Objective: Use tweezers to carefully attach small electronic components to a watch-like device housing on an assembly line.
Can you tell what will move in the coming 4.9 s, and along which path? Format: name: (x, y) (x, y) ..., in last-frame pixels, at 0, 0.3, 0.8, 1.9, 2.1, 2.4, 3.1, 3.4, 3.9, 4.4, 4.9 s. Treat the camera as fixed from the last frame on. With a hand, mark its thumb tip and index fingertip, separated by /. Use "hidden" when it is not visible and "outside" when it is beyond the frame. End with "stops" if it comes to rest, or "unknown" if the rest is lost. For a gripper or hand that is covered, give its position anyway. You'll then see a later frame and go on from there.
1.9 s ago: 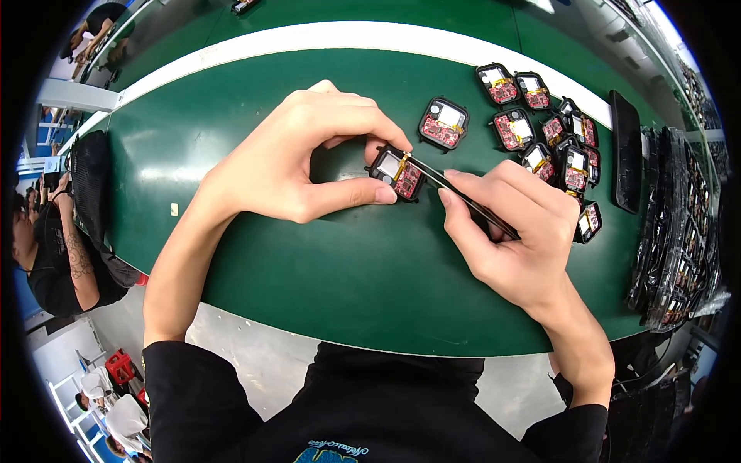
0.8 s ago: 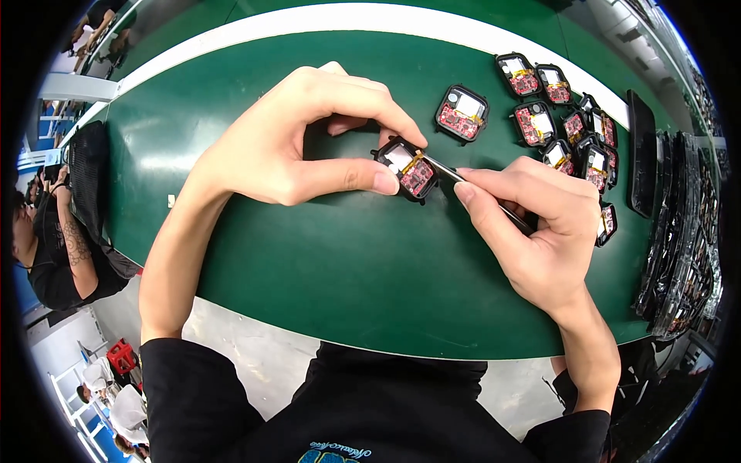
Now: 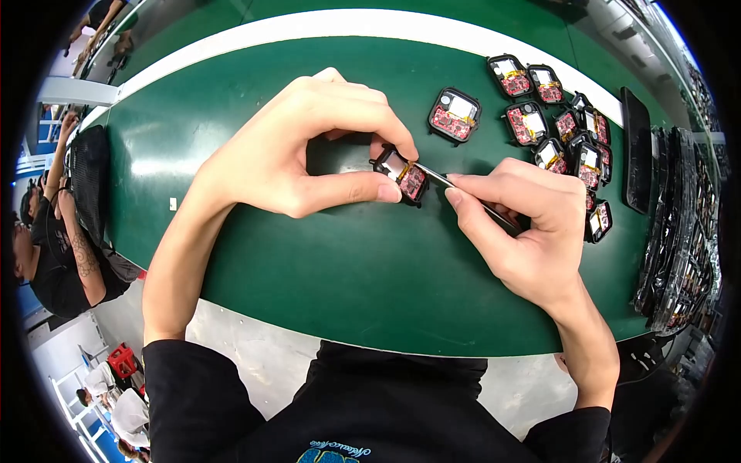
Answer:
metal tweezers: (467, 198) (471, 196) (456, 199) (405, 258) (393, 265) (565, 220) hidden hidden hidden hidden hidden
clear plastic tray: hidden hidden hidden hidden hidden hidden (695, 156) (696, 163) hidden (692, 246) (687, 247)
black watch housing with red board: (402, 176) (399, 172) (377, 175) (542, 117) (544, 125) stops
left hand: (375, 202)/(406, 160) (374, 202)/(407, 154) (356, 197)/(367, 151) (519, 141)/(537, 99) (457, 29)/outside outside outside outside outside outside outside
right hand: (461, 196)/(460, 184) (465, 197)/(464, 182) (436, 201)/(432, 183) (411, 272)/(406, 263) (408, 273)/(404, 264) (563, 261)/(563, 218) (678, 149)/(684, 142) (677, 145)/(679, 137) unknown

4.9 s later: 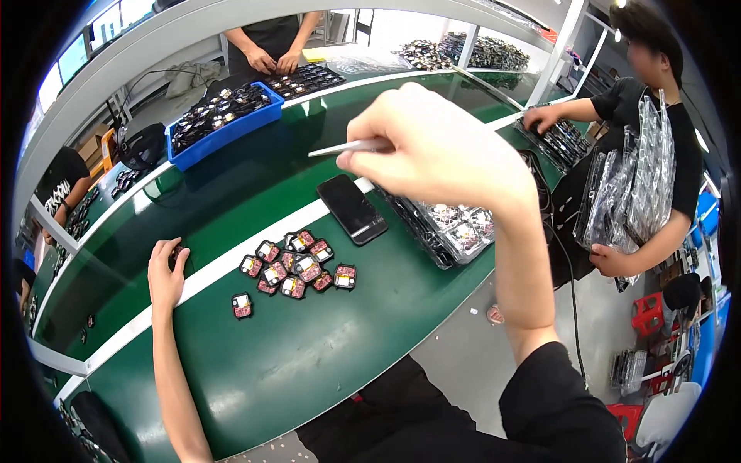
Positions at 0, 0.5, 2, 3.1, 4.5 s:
metal tweezers: (351, 147) (509, 304) (524, 168) hidden (324, 338)
black watch housing with red board: (176, 253) (176, 257) (174, 257) (175, 257) (111, 302)
left hand: (183, 251)/(178, 243) (181, 255)/(176, 245) (179, 254)/(176, 245) (182, 256)/(176, 247) (247, 325)/(233, 287)
right hand: (362, 164)/(366, 156) (502, 285)/(507, 308) (515, 176)/(528, 176) (503, 228)/(495, 239) (299, 296)/(301, 242)

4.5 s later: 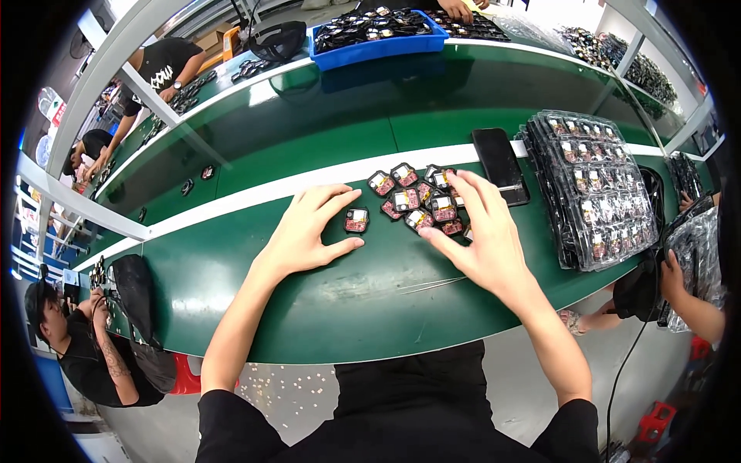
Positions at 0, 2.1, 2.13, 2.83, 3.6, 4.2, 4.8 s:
black watch housing with red board: (208, 172) (217, 169) (218, 170) (232, 162) (252, 223) (267, 234) (267, 234)
black watch housing with red board: hidden (236, 161) (236, 161) (239, 162) (256, 219) (288, 223) (288, 223)
bunch of black watch housings: (441, 194) (435, 200) (435, 201) (451, 188) (557, 149) (599, 152) (604, 166)
left hand: (355, 239)/(357, 196) (239, 169)/(216, 156) (238, 170)/(215, 157) (253, 153)/(235, 160) (262, 217)/(249, 215) (341, 227)/(336, 205) (474, 261)/(492, 225)
right hand: (428, 232)/(453, 179) (415, 202)/(439, 197) (417, 202)/(441, 198) (420, 184)/(447, 194) (516, 125)/(527, 147) (596, 126)/(598, 127) (610, 148)/(613, 145)

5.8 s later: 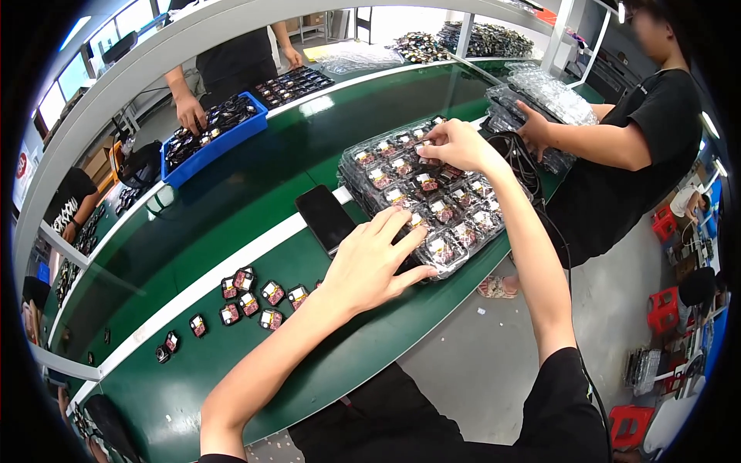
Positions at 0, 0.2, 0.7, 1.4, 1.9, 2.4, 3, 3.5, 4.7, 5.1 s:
black watch housing with red board: (328, 292) (328, 292) (328, 292) (328, 292) (328, 292) (328, 292) (328, 292) (326, 294) (484, 157) (469, 148)
black watch housing with red board: (298, 296) (298, 296) (298, 296) (298, 296) (298, 296) (298, 296) (298, 296) (301, 296) (429, 162) (400, 164)
left hand: (433, 272)/(424, 229) (433, 273)/(424, 229) (432, 272)/(424, 229) (407, 171)/(394, 156) (408, 142)/(380, 136) (417, 149)/(400, 140) (393, 167)/(400, 152) (307, 319)/(296, 279) (436, 176)/(421, 150) (401, 180)/(392, 154)
right hand: (421, 150)/(430, 145) (424, 141)/(432, 139) (461, 133)/(466, 131) (442, 135)/(441, 128) (422, 174)/(421, 154) (437, 169)/(432, 150) (457, 141)/(457, 131) (332, 314)/(322, 287) (478, 161)/(484, 148) (483, 182)/(485, 171)

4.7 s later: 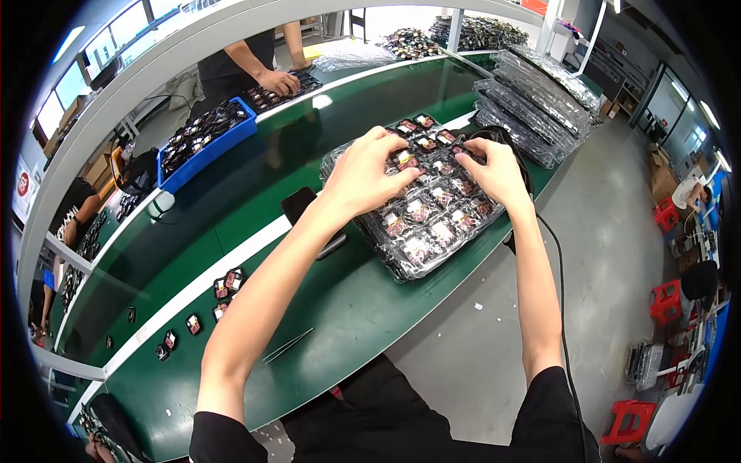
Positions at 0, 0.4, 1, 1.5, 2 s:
black watch housing with red board: (465, 152) (443, 145) stops
black watch housing with red board: (404, 160) (375, 164) hidden hidden hidden
black watch housing with red board: hidden hidden (253, 317) (251, 307) (432, 176)
left hand: (411, 174)/(397, 149) (376, 179)/(368, 154) (236, 293)/(226, 267) (242, 280)/(233, 270) (239, 285)/(228, 278)
right hand: (458, 156)/(465, 143) (458, 178)/(460, 167) (263, 322)/(274, 284) (269, 309)/(272, 294) (435, 184)/(439, 172)

